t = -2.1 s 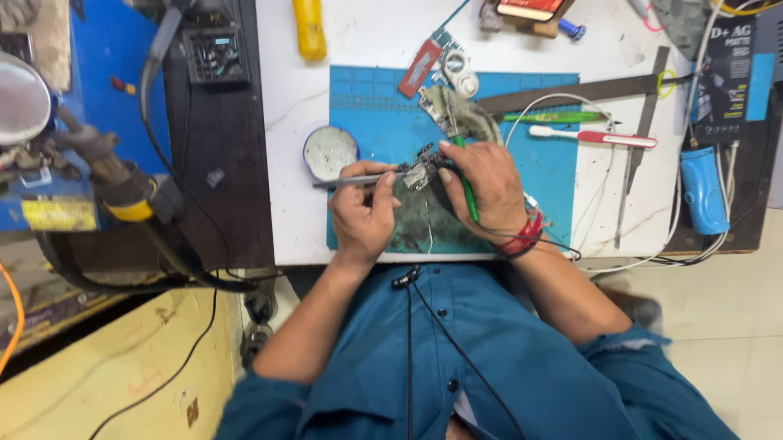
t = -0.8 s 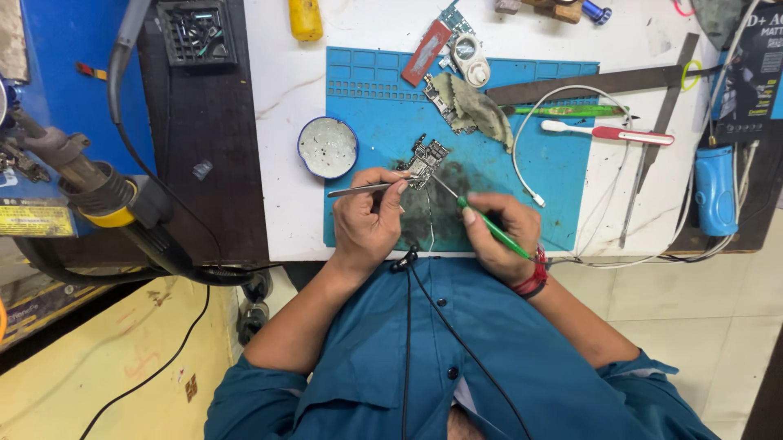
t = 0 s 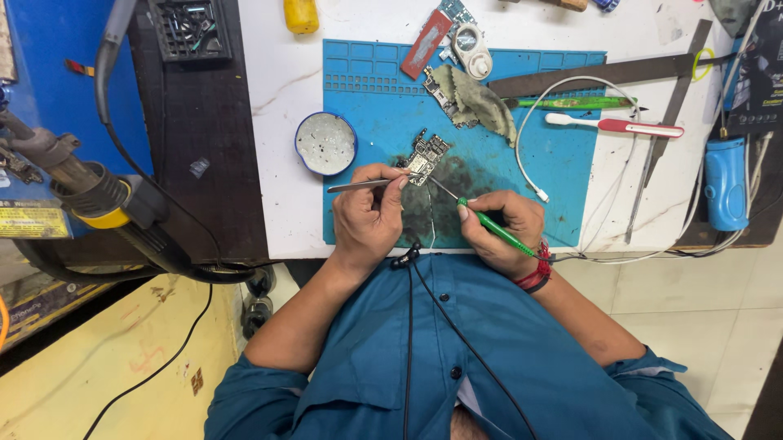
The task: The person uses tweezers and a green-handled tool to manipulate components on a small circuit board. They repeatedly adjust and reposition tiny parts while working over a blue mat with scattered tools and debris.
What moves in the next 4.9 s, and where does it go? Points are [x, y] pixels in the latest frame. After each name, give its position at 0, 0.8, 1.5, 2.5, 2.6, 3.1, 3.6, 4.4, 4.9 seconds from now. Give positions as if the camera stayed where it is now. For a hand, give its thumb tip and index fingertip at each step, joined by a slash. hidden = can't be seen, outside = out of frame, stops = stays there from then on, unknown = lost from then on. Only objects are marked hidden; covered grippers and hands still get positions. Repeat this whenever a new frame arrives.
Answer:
green-handled soldering iron: [487, 221] [489, 217] [479, 124] [505, 156] [505, 187] [487, 223] stops
right hand: [463, 207]/[474, 204] [468, 206]/[477, 202] [456, 111]/[464, 102] [483, 146]/[488, 135] [483, 174]/[489, 165] [465, 211]/[472, 206] stops

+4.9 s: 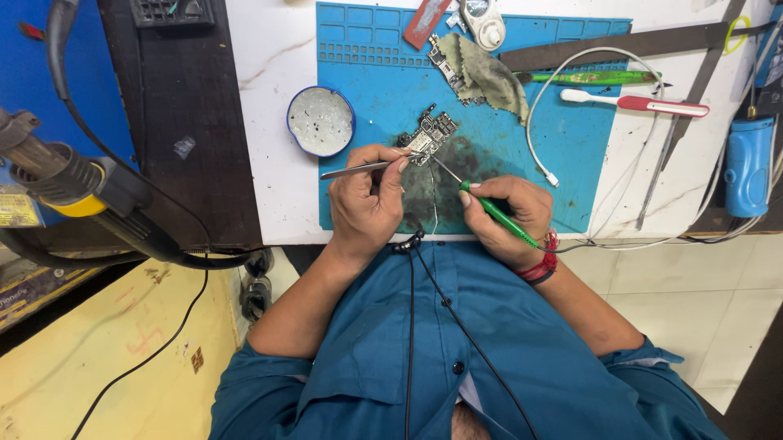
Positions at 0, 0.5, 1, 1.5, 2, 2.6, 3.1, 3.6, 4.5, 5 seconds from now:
metal tweezers: [366, 166] [365, 167] [365, 166] [360, 172] [257, 157] [258, 153] [266, 152] [266, 150] [323, 176] [365, 166]
left hand: [403, 159]/[395, 152] [402, 159]/[396, 153] [402, 159]/[396, 151] [398, 166]/[388, 156] [286, 139]/[276, 131] [288, 135]/[279, 131] [297, 133]/[290, 129] [296, 132]/[285, 127] [363, 161]/[353, 154] [403, 159]/[400, 152]

